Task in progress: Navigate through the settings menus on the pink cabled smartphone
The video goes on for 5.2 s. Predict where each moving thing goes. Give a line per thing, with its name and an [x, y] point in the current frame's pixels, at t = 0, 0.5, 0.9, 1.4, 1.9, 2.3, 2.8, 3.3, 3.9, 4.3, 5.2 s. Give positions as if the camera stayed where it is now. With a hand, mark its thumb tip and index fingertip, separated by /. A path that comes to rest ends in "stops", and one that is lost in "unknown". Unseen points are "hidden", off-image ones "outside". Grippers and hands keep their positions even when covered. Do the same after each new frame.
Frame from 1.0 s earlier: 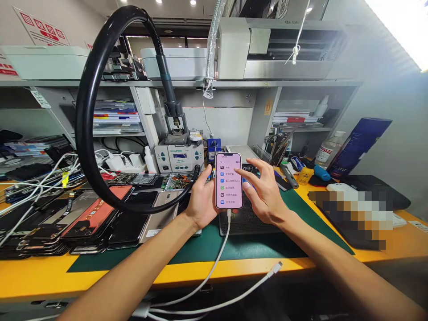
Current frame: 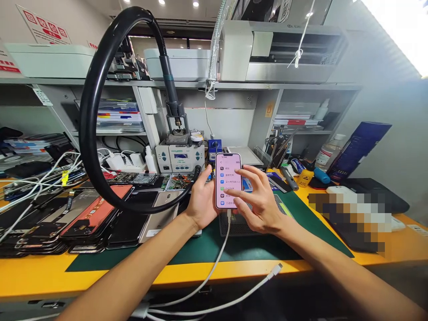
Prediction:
right hand: [237, 199]/[226, 193] [245, 187]/[235, 172] [247, 183]/[239, 167] [247, 190]/[235, 182] [247, 186]/[236, 173] [247, 188]/[234, 176] [247, 184]/[237, 169] [246, 188]/[233, 179] [247, 189]/[233, 183] [247, 185]/[236, 175] [248, 184]/[235, 175]

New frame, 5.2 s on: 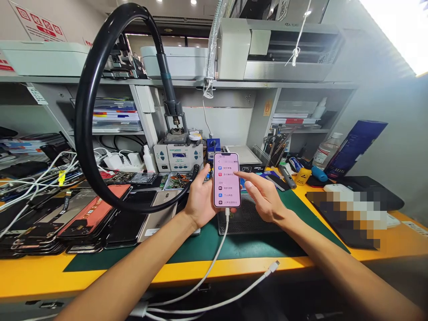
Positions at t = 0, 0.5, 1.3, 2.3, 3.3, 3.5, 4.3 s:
right hand: [246, 183]/[233, 174] [245, 186]/[232, 178] [244, 184]/[233, 175] [246, 186]/[233, 182] [244, 186]/[234, 174] [243, 186]/[234, 174] [242, 189]/[232, 185]

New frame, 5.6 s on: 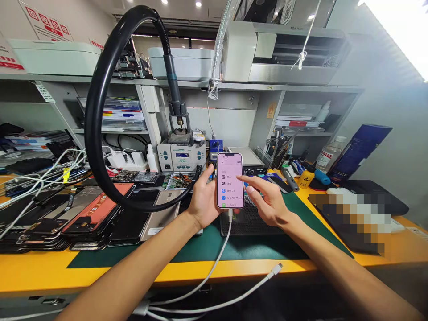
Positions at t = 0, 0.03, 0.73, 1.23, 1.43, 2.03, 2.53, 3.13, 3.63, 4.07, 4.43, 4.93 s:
right hand: [248, 188]/[237, 179] [248, 188]/[237, 179] [250, 189]/[237, 184] [253, 183]/[241, 178] [250, 185]/[240, 176] [245, 192]/[236, 181] [238, 191]/[230, 178] [234, 200]/[225, 189] [236, 199]/[225, 188] [234, 204]/[223, 192] [246, 195]/[235, 188] [247, 189]/[239, 173]

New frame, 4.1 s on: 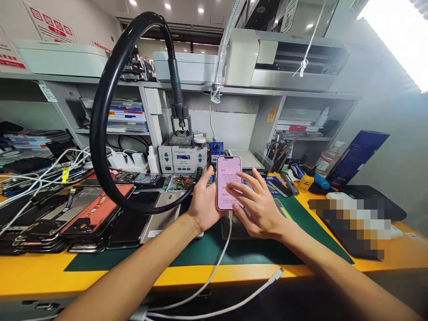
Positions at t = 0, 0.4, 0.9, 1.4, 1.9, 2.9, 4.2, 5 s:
pink smartphone with white cable: [229, 184] [229, 183] [231, 183] [233, 184] [237, 187] [236, 187] [238, 188] [239, 190]
left hand: [212, 168]/[240, 170] [210, 167]/[239, 171] [213, 167]/[242, 172] [216, 169]/[244, 173] [221, 172]/[246, 176] [221, 172]/[247, 177] [221, 173]/[249, 179] [223, 173]/[250, 180]
right hand: [236, 207]/[224, 195] [247, 199]/[237, 191] [248, 192]/[241, 176] [251, 189]/[246, 170] [245, 193]/[238, 174] [245, 195]/[237, 179] [251, 179]/[249, 187] [251, 180]/[253, 190]

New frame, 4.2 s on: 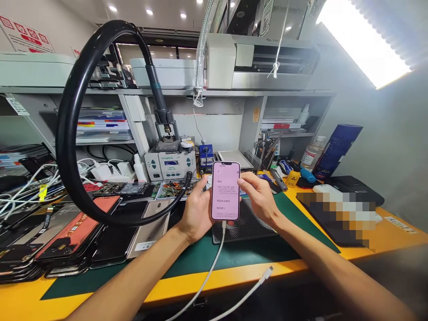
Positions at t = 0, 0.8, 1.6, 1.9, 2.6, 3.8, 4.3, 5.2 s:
left hand: [207, 177]/[236, 181] [209, 177]/[237, 181] [213, 181]/[230, 178] [212, 180]/[229, 176] [228, 196]/[230, 185] [214, 178]/[234, 177] stops
right hand: [238, 180]/[236, 188] [238, 181]/[241, 191] [226, 187]/[224, 186] [218, 195]/[223, 189] [224, 189]/[223, 191] [235, 192]/[228, 192] [232, 198]/[225, 191] [230, 196]/[223, 190]

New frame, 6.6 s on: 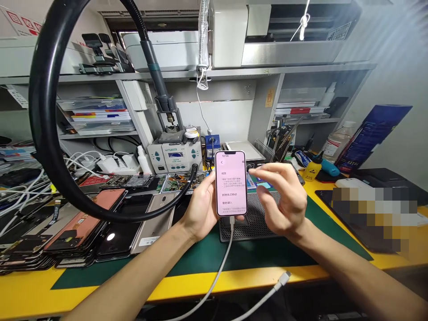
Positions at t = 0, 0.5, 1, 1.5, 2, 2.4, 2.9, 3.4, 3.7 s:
left hand: [218, 172]/[242, 171] [218, 172]/[238, 167] [216, 171]/[238, 167] [208, 169]/[234, 168] [208, 169]/[233, 165] stops
right hand: [259, 190]/[250, 174] [246, 200]/[237, 189] [247, 202]/[237, 191] [231, 219]/[222, 194] [227, 221]/[221, 194] [229, 220]/[221, 197] [230, 219]/[221, 196] [226, 219]/[220, 190] [226, 220]/[221, 191]

